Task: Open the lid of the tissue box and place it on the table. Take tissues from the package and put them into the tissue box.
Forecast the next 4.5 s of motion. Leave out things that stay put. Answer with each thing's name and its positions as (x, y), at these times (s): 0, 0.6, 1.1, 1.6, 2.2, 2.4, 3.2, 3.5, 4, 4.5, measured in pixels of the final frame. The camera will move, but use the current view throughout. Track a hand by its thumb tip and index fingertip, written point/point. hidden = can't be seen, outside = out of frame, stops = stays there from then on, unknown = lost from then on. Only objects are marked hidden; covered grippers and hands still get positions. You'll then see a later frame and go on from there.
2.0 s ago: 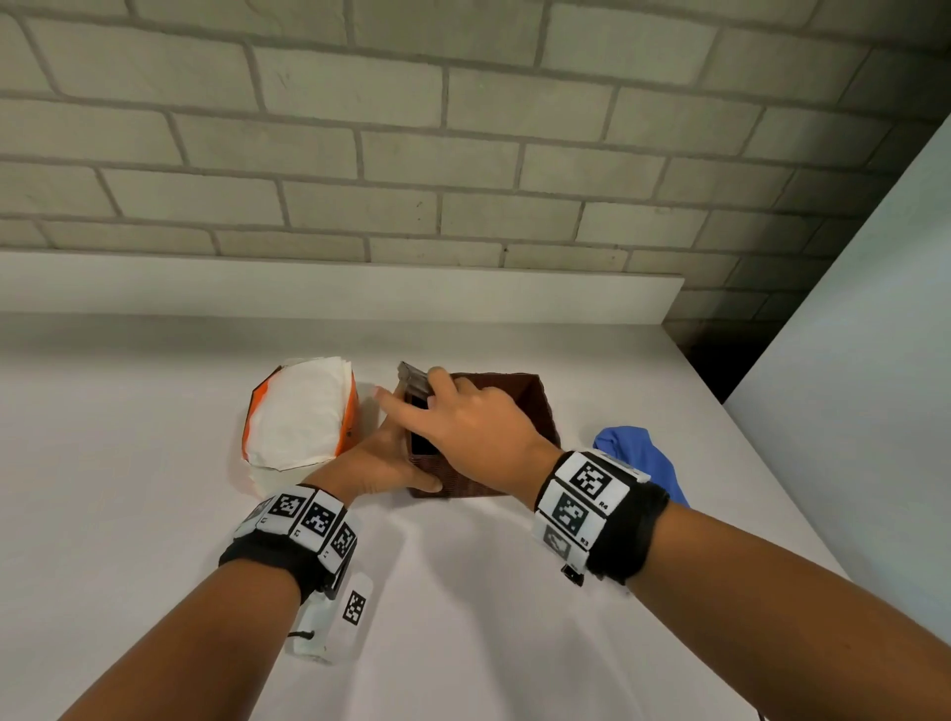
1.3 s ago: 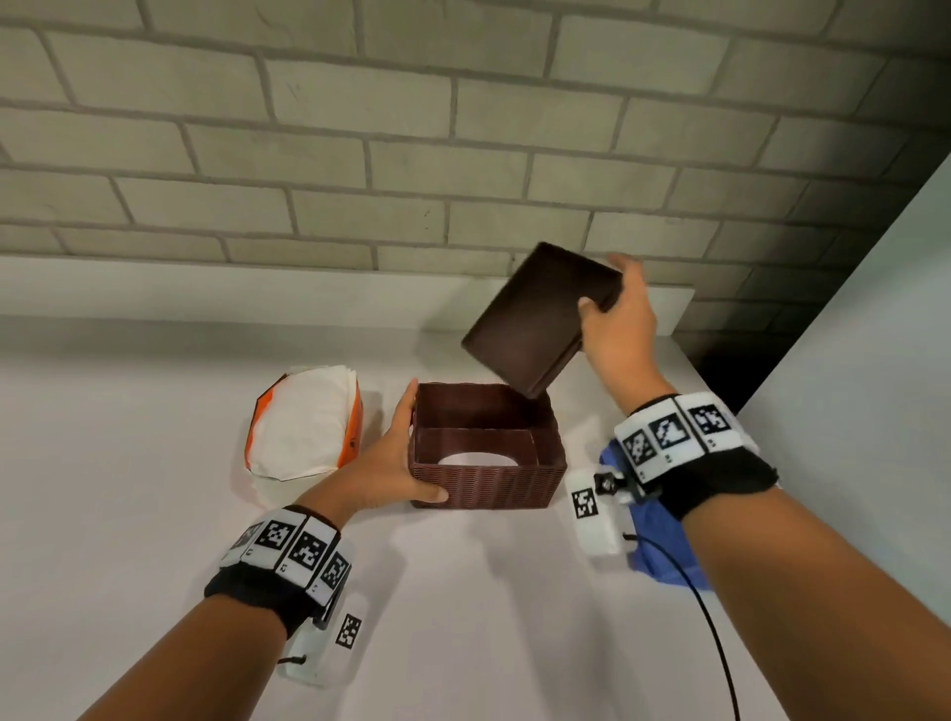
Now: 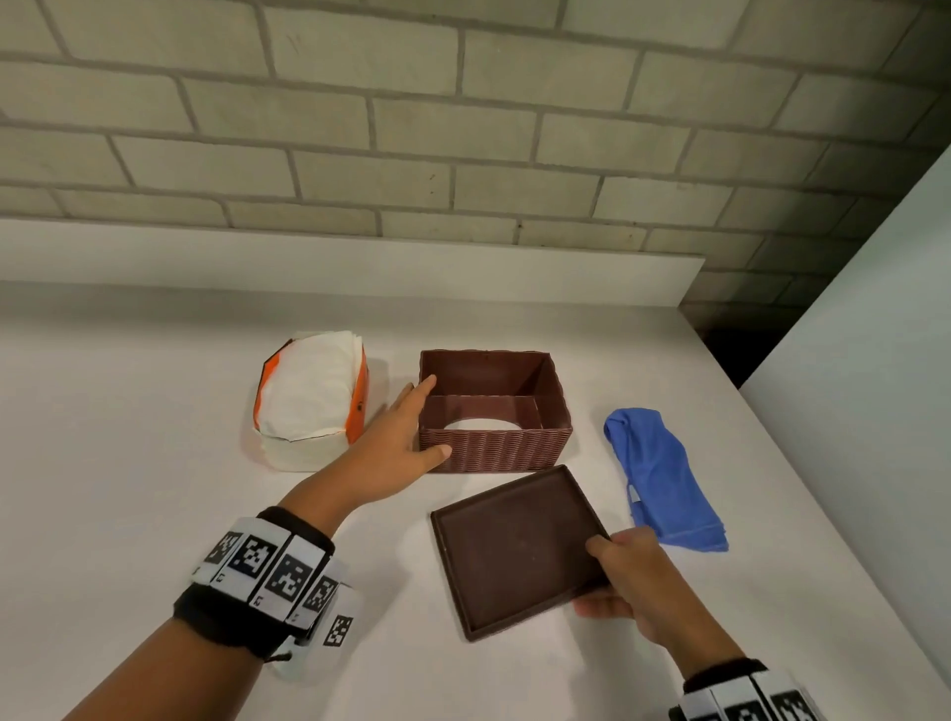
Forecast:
flat dark brown tissue box lid: (520, 550) (495, 538) (489, 544) (486, 557) stops
stack of white tissues: (311, 384) (311, 384) (311, 384) (311, 384) (311, 384) (311, 384) (299, 377) (285, 368) (326, 287) (479, 361)
left hand: (452, 444)/(434, 370) (452, 438)/(440, 376) (447, 438)/(434, 378) (400, 391)/(400, 361) (257, 400)/(253, 384) (256, 404)/(271, 399) (255, 400)/(281, 400) (262, 389)/(274, 399) (310, 298)/(316, 297) (467, 325)/(445, 327)
right hand: (587, 542)/(599, 540) (573, 551)/(577, 548) (567, 569)/(569, 587) (492, 464)/(525, 497) (290, 410)/(303, 415) (268, 415)/(306, 422) (281, 410)/(291, 387) (302, 382)/(302, 347) (366, 269)/(363, 254) (509, 334)/(509, 351)

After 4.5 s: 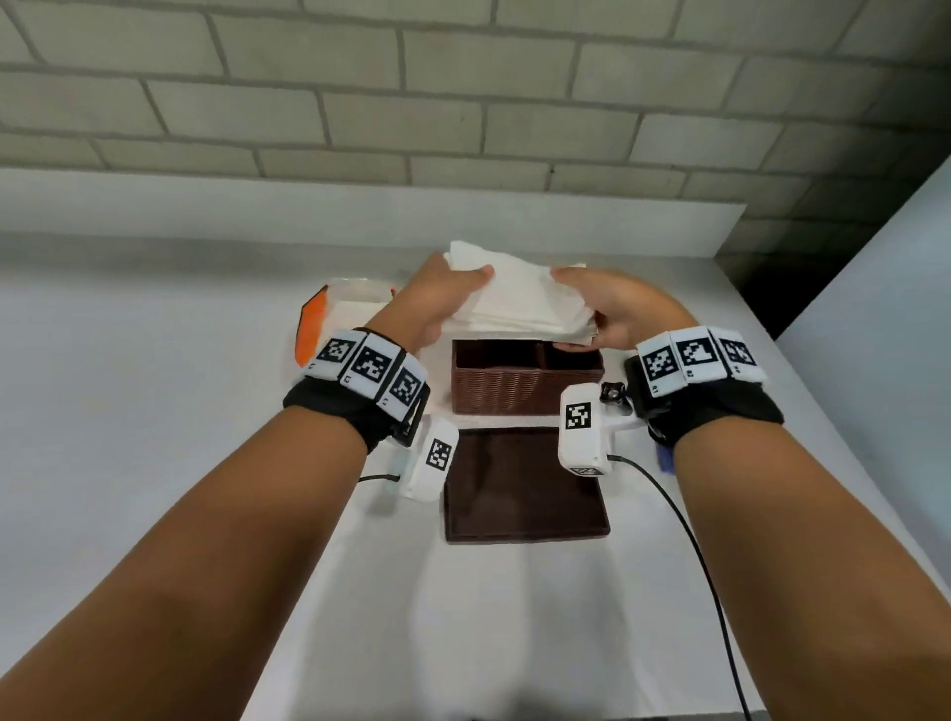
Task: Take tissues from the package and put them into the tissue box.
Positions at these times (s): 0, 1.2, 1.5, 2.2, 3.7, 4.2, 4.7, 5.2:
stack of white tissues: (517, 297) (522, 355) (516, 350) (516, 350) (516, 350) (516, 350) (516, 350) hidden
stack of white tissues: (352, 315) (352, 315) (352, 315) (352, 315) (356, 257) (489, 253) (530, 307) (528, 323)
left hand: (503, 264)/(479, 271) (500, 318)/(495, 306) (394, 306)/(393, 285) (324, 354)/(324, 364) (335, 328)/(302, 302) (462, 223)/(470, 230) (492, 303)/(499, 299) (494, 313)/(470, 305)
right hand: (545, 274)/(544, 292) (526, 335)/(529, 322) (492, 301)/(499, 304) (326, 361)/(332, 351) (371, 237)/(396, 201) (543, 194)/(510, 222) (572, 283)/(584, 279) (569, 307)/(579, 317)

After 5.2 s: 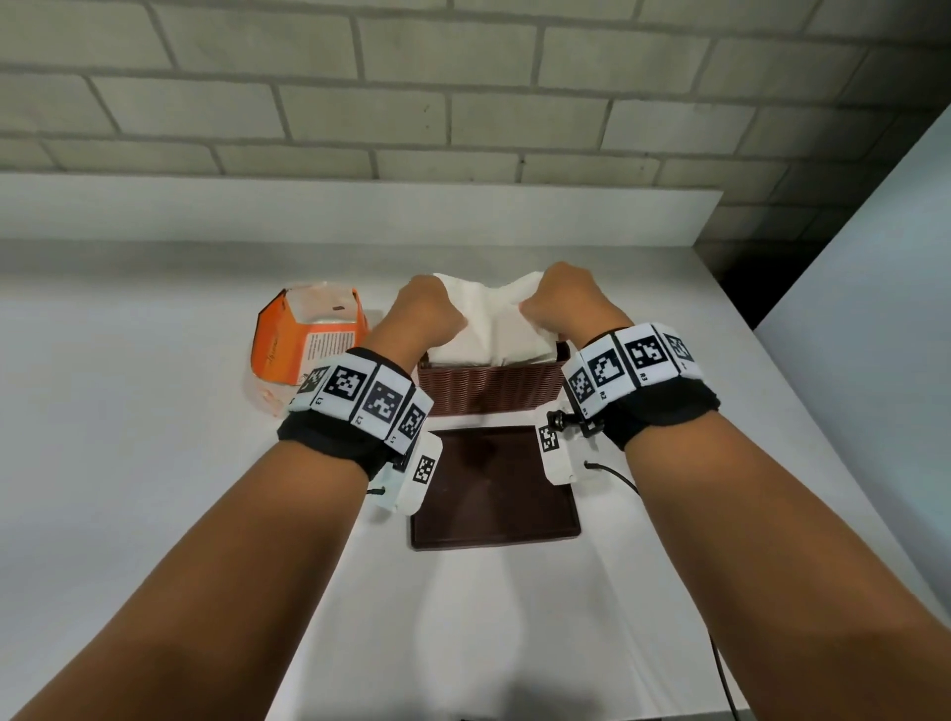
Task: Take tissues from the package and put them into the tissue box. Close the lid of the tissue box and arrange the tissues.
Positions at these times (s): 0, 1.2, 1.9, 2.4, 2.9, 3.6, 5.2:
flat dark brown tissue box lid: (493, 485) (493, 485) (487, 484) (492, 432) (504, 309) (492, 318) (491, 325)
stack of white tissues: (490, 321) (478, 337) (485, 337) (485, 337) hidden hidden hidden
left hand: (457, 311)/(435, 303) (455, 361)/(448, 361) (435, 556)/(436, 510) (432, 419)/(430, 428) (434, 301)/(440, 302) (427, 295)/(421, 315) (424, 297)/(409, 310)
right hand: (536, 303)/(543, 313) (516, 344)/(512, 329) (560, 546)/(551, 515) (565, 445)/(567, 438) (544, 258)/(550, 270) (532, 266)/(552, 292) (540, 272)/(550, 271)

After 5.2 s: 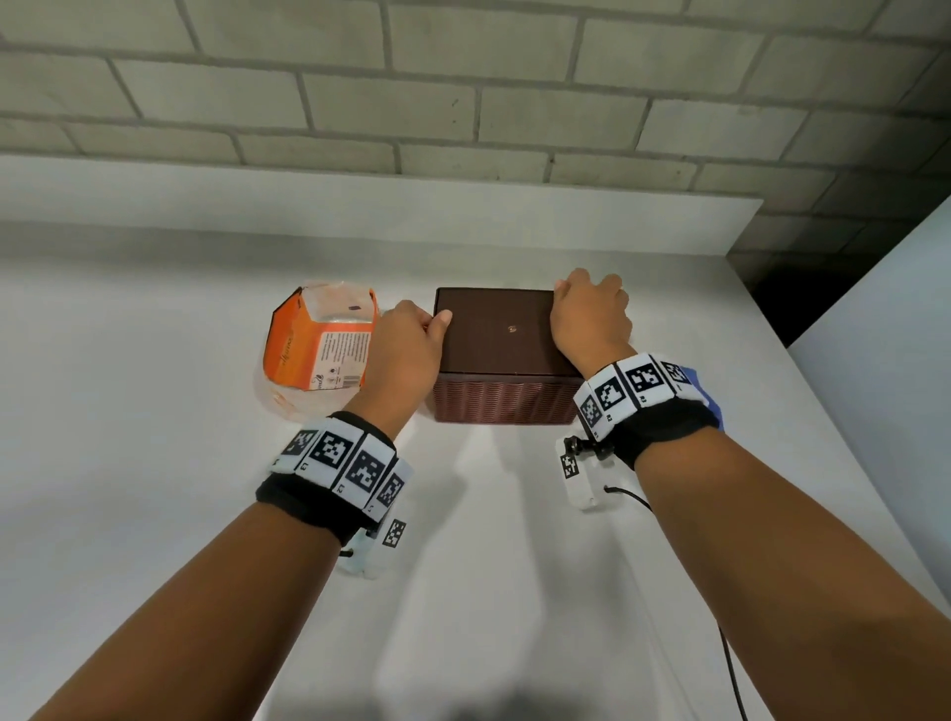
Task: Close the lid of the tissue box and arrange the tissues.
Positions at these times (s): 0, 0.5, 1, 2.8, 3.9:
flat dark brown tissue box lid: (511, 332) (513, 332) hidden (513, 336) (511, 309)
brown woven tissue box: (508, 384) (508, 384) (508, 384) (508, 384) (514, 364)
left hand: (444, 303)/(428, 315) (354, 492)/(354, 506) unknown
right hand: (567, 280)/(577, 279) (418, 348)/(435, 295) unknown

